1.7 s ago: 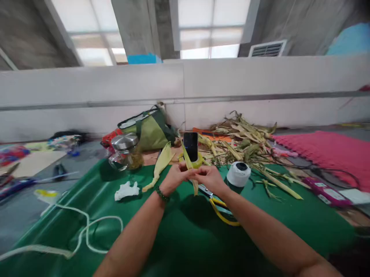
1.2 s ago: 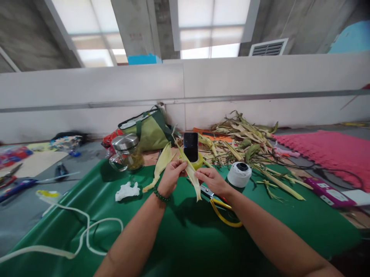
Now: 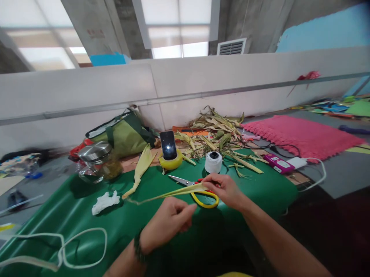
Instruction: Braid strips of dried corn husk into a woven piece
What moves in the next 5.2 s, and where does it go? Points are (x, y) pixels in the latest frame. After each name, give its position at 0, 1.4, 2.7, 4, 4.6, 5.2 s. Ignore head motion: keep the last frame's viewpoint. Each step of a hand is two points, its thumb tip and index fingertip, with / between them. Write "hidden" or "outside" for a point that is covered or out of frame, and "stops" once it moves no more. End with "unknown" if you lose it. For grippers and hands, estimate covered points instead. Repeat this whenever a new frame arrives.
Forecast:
pale corn husk strips: (176, 192) (170, 205) (160, 200) (164, 159) (178, 167) (178, 167)
scissors with yellow and red handles: (197, 190) (237, 206) (226, 190) (211, 189) stops
left hand: (199, 201)/(191, 227) (178, 195)/(174, 200) (164, 181)/(165, 183) (161, 160)/(156, 162) (183, 174)/(175, 175) (180, 169)/(177, 176)
right hand: (201, 183)/(200, 187) (236, 233)/(219, 197) (225, 191)/(226, 188) (188, 174)/(186, 179) (172, 171)/(181, 175) (178, 169)/(175, 156)

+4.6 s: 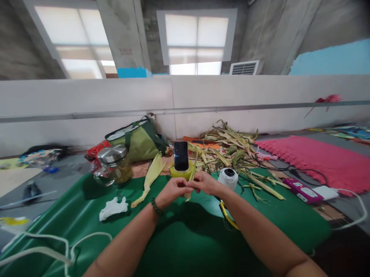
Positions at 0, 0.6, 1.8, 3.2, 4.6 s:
pale corn husk strips: (191, 180) (191, 180) (185, 175) (181, 176) (182, 185)
left hand: (196, 188)/(187, 189) (194, 182)/(189, 189) (192, 184)/(188, 185) (186, 183)/(185, 181) (183, 172)/(184, 180)
right hand: (184, 184)/(193, 189) (191, 182)/(188, 167) (190, 183)/(195, 188) (202, 176)/(208, 184) (177, 192)/(185, 198)

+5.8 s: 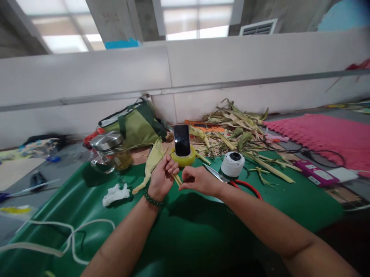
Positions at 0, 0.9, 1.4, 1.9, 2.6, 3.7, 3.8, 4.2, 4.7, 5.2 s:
pale corn husk strips: (176, 177) (173, 174) (174, 160) (180, 160) (188, 160) (182, 158) (182, 159) (184, 158) (183, 157) (182, 165)
left hand: (168, 156)/(168, 160) (180, 157)/(179, 162) (186, 163)/(177, 168) (188, 162)/(184, 165) (193, 168)/(187, 173) (189, 169)/(185, 170) (189, 169)/(184, 171) (191, 170)/(185, 172) (190, 171)/(184, 171) (182, 167)/(178, 169)
right hand: (177, 189)/(186, 182) (208, 151)/(204, 147) (181, 170)/(187, 172) (184, 171)/(188, 173) (183, 169)/(189, 169) (187, 164)/(192, 169) (188, 164)/(192, 168) (187, 170)/(190, 171) (188, 168)/(194, 173) (189, 179)/(195, 182)

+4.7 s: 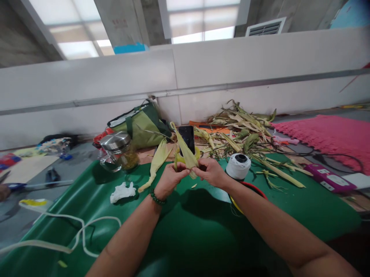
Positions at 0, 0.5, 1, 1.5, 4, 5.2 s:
pale corn husk strips: (187, 158) (186, 165) (158, 160) (168, 162) (173, 161) (181, 168)
left hand: (194, 171)/(188, 171) (187, 167)/(183, 170) (170, 157)/(162, 160) (181, 156)/(174, 162) (186, 169)/(181, 170) (182, 156)/(188, 162)
right hand: (192, 169)/(198, 173) (194, 179)/(199, 183) (365, 138)/(346, 137) (188, 170)/(197, 176) unknown

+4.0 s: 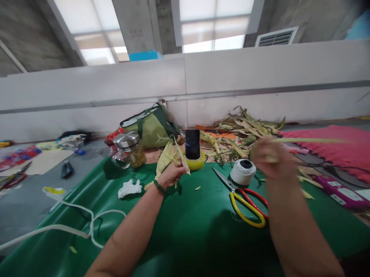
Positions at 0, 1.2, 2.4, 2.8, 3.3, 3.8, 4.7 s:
pale corn husk strips: (179, 162) (186, 168) (178, 172) (175, 168) (179, 172) stops
left hand: (191, 170)/(185, 171) (187, 158)/(193, 163) (176, 155)/(179, 161) (172, 155)/(175, 160) (174, 157)/(177, 162) (174, 157)/(177, 162) (175, 153)/(177, 162)

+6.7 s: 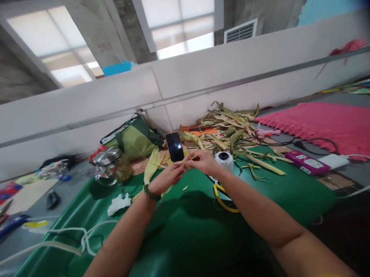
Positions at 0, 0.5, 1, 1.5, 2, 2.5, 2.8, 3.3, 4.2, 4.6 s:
pale corn husk strips: (176, 174) (181, 175) (170, 172) (171, 172) (171, 171) (170, 173) (172, 177) (175, 177) (163, 171) (171, 175)
scissors with yellow and red handles: (220, 193) (220, 193) (220, 193) (216, 190) (265, 180) (268, 190) stops
thin white thread: hidden hidden (211, 210) (211, 210) (211, 210) (216, 227) (206, 183) (181, 168) (184, 155) (194, 151)
left hand: (188, 167)/(186, 170) (189, 164)/(183, 169) (166, 153)/(163, 160) (170, 155)/(168, 162) (168, 155)/(167, 161) (170, 155)/(168, 162) (177, 160)/(174, 165) (181, 162)/(178, 169) (167, 156)/(164, 161) (180, 161)/(176, 167)
right hand: (182, 164)/(184, 164) (189, 151)/(194, 153) (209, 161)/(205, 163) (230, 200)/(223, 187) (273, 193)/(271, 186) (223, 226)/(220, 222) (208, 173)/(213, 177) (186, 166)/(188, 168) (200, 148)/(199, 150) (217, 134)/(215, 137)

